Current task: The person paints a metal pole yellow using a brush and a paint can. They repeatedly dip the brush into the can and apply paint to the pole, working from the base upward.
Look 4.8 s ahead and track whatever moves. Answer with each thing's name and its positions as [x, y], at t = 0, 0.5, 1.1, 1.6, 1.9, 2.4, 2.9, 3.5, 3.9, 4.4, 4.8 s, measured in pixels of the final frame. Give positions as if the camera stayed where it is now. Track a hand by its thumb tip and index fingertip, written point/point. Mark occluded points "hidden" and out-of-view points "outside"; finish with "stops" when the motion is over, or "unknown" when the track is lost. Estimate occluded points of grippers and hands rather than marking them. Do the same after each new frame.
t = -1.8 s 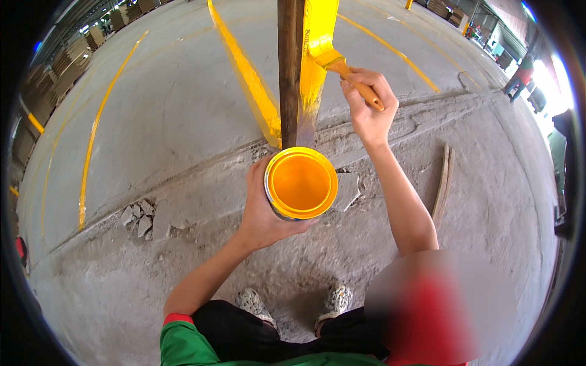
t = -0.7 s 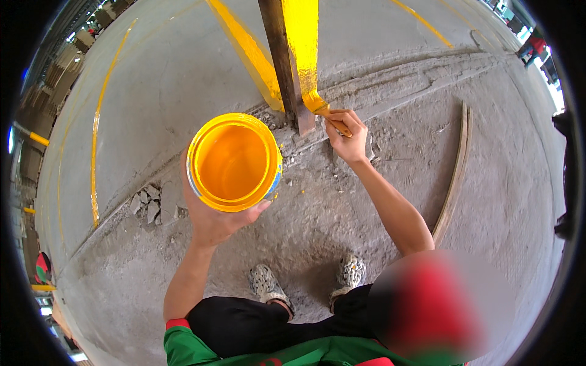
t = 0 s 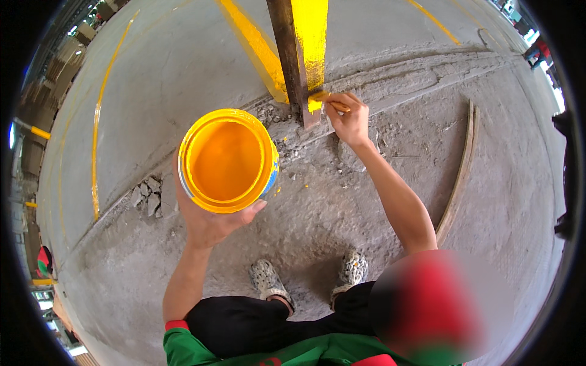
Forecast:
open can of yellow paint: [228, 162] [238, 159] [236, 157] [234, 158] [237, 158] [234, 160] [236, 158] [238, 156] stops
paintbrush with orange handle: [330, 102] [362, 38] outside [328, 15] [312, 68] [311, 74] [310, 59] outside outside outside [304, 39]
left hand: [257, 203]/[200, 141] [265, 204]/[210, 134] [267, 200]/[208, 131] [268, 203]/[201, 130] [271, 204]/[204, 130] [271, 208]/[203, 132] unknown
right hand: [329, 102]/[328, 96] [365, 54]/[368, 51] [349, 17]/[350, 10] [328, 25]/[327, 18] [313, 64]/[308, 57] [317, 73]/[308, 64] [317, 59]/[301, 48] [314, 7]/[302, 3] [323, 9]/[304, 0] outside [313, 50]/[290, 35]

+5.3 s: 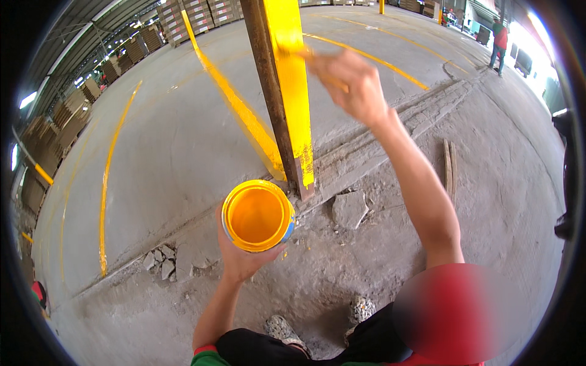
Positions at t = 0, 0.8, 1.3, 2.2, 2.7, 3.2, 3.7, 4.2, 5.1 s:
open can of yellow paint: [258, 216] [265, 214] [266, 212] [268, 208] [263, 221] [261, 225] stops
paintbrush with orange handle: [313, 62] [326, 66] outside outside [313, 147] [316, 148] [319, 184] [345, 133] [319, 160]
left hand: [282, 245]/[237, 198] [288, 243]/[244, 197] [288, 239]/[252, 196] [290, 238]/[253, 193] [284, 254]/[243, 206] [280, 258]/[236, 210] [279, 259]/[238, 210] [279, 255]/[248, 212] [282, 260]/[242, 211]
right hand: [318, 74]/[308, 66] [330, 78]/[326, 67] [325, 4]/outside outside [324, 161]/[316, 153] [327, 161]/[314, 152] [324, 190]/[314, 184] [330, 130]/[325, 121] [323, 173]/[316, 165]

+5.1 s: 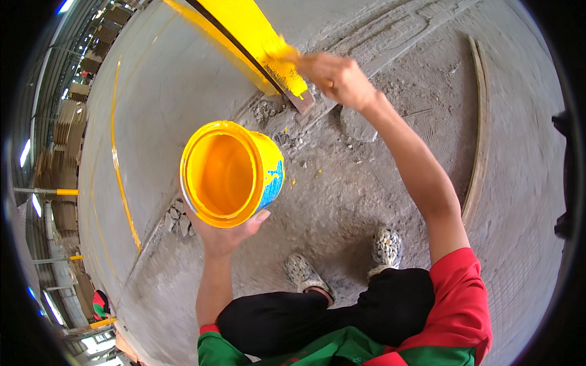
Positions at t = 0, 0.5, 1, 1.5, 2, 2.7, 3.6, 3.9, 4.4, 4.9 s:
open can of yellow paint: [231, 174] [232, 171] [230, 173] [230, 171] [232, 168] [270, 175] [253, 129] [269, 158] [297, 133] [297, 129]
paintbrush with orange handle: [299, 62] [266, 38] [297, 105] [297, 104] [345, 81] [241, 173] [274, 137] [284, 127] [329, 114] [323, 105]
left hand: [262, 215]/[199, 162] [262, 215]/[195, 164] [260, 214]/[195, 160] [261, 214]/[192, 162] [264, 205]/[204, 155] [294, 203]/[242, 157] [290, 164]/[228, 128] [294, 182]/[244, 145] [318, 154]/[273, 120] [316, 149]/[273, 119]
right hand: [310, 78]/[295, 70] [289, 62]/[266, 54] [305, 111]/[289, 107] [303, 113]/[292, 108] [370, 77]/[364, 78] [241, 178]/[236, 171] unknown

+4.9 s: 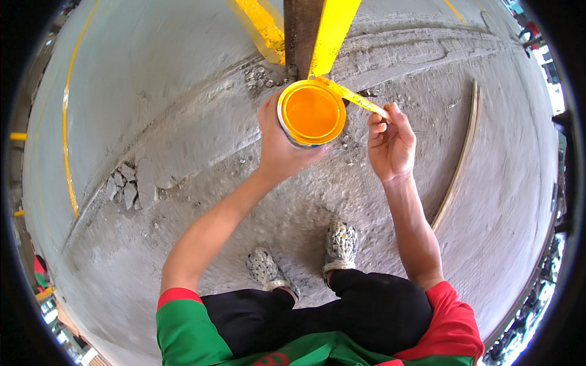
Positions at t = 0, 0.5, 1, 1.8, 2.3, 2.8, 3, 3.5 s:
open can of yellow paint: [311, 113] [256, 111] [149, 176] [147, 183] [138, 183] stops
paintbrush with orange handle: [353, 97] [354, 69] [338, 95] [328, 96] [332, 94] [346, 76] [336, 88] [334, 73]
left hand: [323, 141]/[289, 92] [281, 145]/[234, 94] [172, 210]/[119, 182] [172, 217]/[116, 185] [165, 218]/[110, 186] [172, 220]/[104, 178] [172, 220]/[101, 179] [173, 222]/[105, 183]
right hand: [398, 105]/[389, 106] [370, 88]/[370, 78] [343, 95]/[343, 96] [331, 96]/[332, 97] [336, 96]/[336, 98] [350, 80]/[352, 81] [340, 90]/[343, 91] [337, 71]/[338, 75]

